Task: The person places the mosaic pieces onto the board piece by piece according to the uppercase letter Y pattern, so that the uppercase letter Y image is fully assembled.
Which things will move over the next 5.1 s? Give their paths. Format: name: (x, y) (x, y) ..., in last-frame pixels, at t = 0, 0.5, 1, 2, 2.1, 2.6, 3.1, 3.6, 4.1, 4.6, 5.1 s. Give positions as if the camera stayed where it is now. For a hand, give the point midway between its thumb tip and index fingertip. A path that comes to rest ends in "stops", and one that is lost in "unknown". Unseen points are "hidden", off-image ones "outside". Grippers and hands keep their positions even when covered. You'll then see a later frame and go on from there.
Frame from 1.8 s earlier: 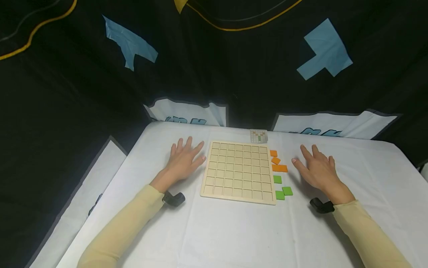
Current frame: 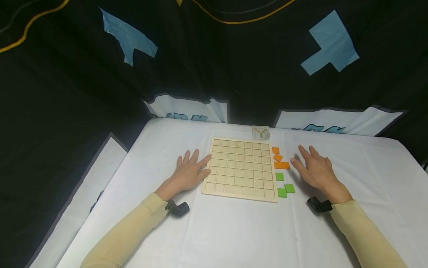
green square mosaic tile: (290, 188) (290, 188) (290, 188) (290, 189) (290, 189) (290, 189) (289, 185) (270, 177) (257, 175) (247, 176) (241, 177)
right hand: (290, 153) (282, 163) (278, 177) (281, 190) (281, 190) (282, 189) (281, 185) (262, 178) (251, 174) (241, 176) (234, 178)

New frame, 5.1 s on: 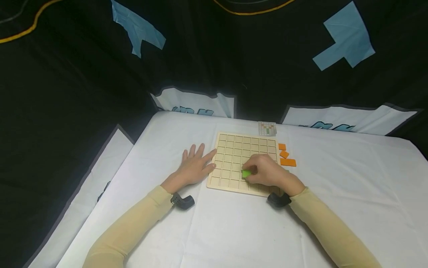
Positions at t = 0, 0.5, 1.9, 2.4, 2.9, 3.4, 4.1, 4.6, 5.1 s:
right hand: (239, 174) (238, 175) (237, 175) (237, 174) (237, 174) (238, 172) (267, 168) (280, 179) (280, 188)

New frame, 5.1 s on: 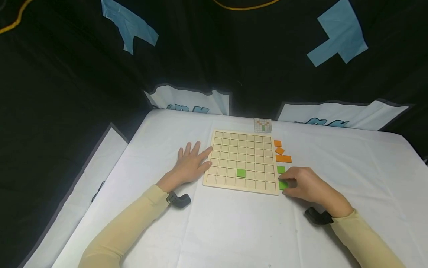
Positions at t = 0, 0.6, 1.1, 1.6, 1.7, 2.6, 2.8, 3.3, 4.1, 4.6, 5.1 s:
green square mosaic tile: (284, 185) (283, 185) (283, 185) (283, 185) (283, 185) (278, 173) (274, 170) (265, 166) (250, 165) (244, 165) (242, 164)
right hand: (276, 185) (275, 185) (276, 185) (276, 185) (276, 185) (270, 174) (267, 171) (257, 167) (243, 165) (236, 165) (235, 164)

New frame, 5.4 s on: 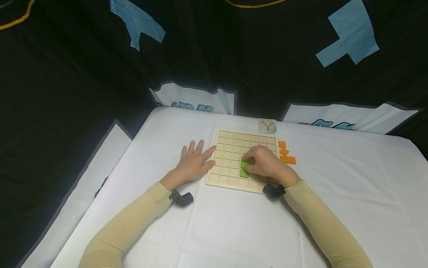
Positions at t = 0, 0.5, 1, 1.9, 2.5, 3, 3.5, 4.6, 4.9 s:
right hand: (237, 164) (237, 163) (238, 163) (240, 162) (252, 162) (271, 164) (277, 167) stops

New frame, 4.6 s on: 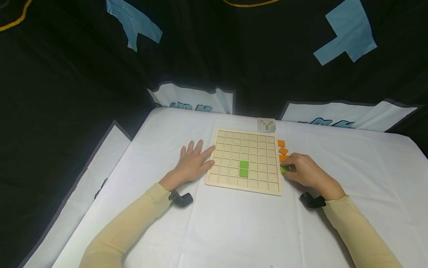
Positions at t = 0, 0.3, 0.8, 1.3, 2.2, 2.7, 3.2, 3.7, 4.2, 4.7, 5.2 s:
green square mosaic tile: (284, 170) (284, 169) (284, 168) (285, 167) (276, 164) (266, 160) (256, 157) (249, 157) (246, 157) stops
right hand: (276, 170) (277, 170) (277, 169) (278, 168) (269, 165) (259, 162) (251, 159) (242, 157) (239, 155) stops

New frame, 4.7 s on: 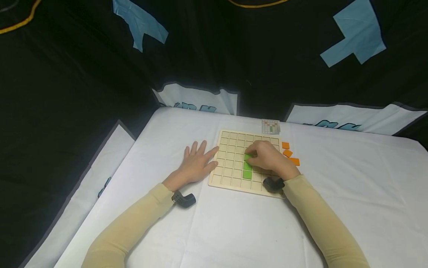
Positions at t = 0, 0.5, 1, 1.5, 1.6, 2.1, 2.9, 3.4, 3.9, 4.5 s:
right hand: (241, 157) (241, 156) (241, 156) (241, 156) (241, 155) (241, 155) (243, 154) (251, 151) (273, 150) (285, 156)

